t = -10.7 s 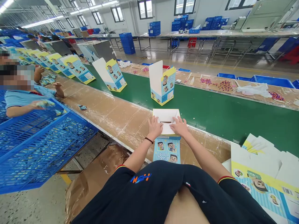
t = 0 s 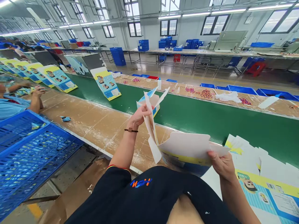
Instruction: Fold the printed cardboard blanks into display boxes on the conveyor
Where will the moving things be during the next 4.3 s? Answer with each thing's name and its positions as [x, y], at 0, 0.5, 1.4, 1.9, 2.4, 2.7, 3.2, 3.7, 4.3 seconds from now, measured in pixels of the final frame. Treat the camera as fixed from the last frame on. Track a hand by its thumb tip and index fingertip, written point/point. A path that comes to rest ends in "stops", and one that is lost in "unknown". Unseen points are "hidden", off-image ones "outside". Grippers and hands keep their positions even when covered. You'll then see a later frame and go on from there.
blue and yellow printed display box: [180, 144] [173, 132] [178, 145] [175, 144] [175, 139] [170, 142] [138, 156] [134, 158] [167, 140]
left hand: [153, 112]/[150, 107] [147, 114]/[142, 108] [145, 125]/[156, 137] [136, 110]/[142, 125] [148, 103]/[144, 119] [170, 124]/[154, 128] [138, 160]/[132, 158] [121, 161]/[128, 140] [155, 141]/[152, 126]
right hand: [208, 150]/[199, 146] [202, 155]/[199, 133] [230, 141]/[208, 141] [208, 126]/[190, 128] [209, 120]/[203, 137] [167, 130]/[179, 140] [148, 174]/[144, 178] [143, 160]/[141, 152] [174, 145]/[172, 137]

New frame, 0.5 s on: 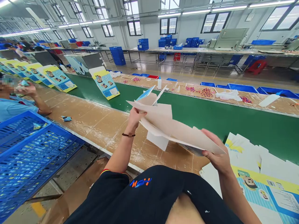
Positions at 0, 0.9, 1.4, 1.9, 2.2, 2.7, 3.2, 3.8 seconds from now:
blue and yellow printed display box: [173, 129] [178, 142] [175, 141] [175, 136] [170, 140] [139, 153] [134, 154] [167, 138]
left hand: [147, 112]/[142, 106] [145, 122]/[156, 135] [136, 107]/[142, 123] [148, 101]/[144, 117] [170, 122]/[155, 126] [138, 157]/[133, 155] [122, 158]/[128, 138] [156, 139]/[152, 124]
right hand: [202, 151]/[199, 129] [229, 137]/[208, 138] [207, 123]/[190, 125] [209, 116]/[203, 134] [167, 127]/[179, 137] [149, 170]/[145, 174] [143, 157]/[142, 149] [174, 142]/[172, 134]

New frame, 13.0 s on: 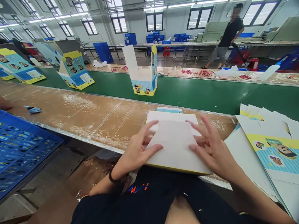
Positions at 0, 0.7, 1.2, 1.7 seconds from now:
blue and yellow printed display box: [173, 142] [174, 142] [172, 142] [164, 133]
left hand: [159, 146]/[161, 128] [157, 142]/[154, 120] [153, 142]/[144, 117] [147, 140]/[126, 103]
right hand: [190, 146]/[190, 119] [189, 145]/[190, 124] [195, 136]/[191, 125] [192, 124]/[190, 108]

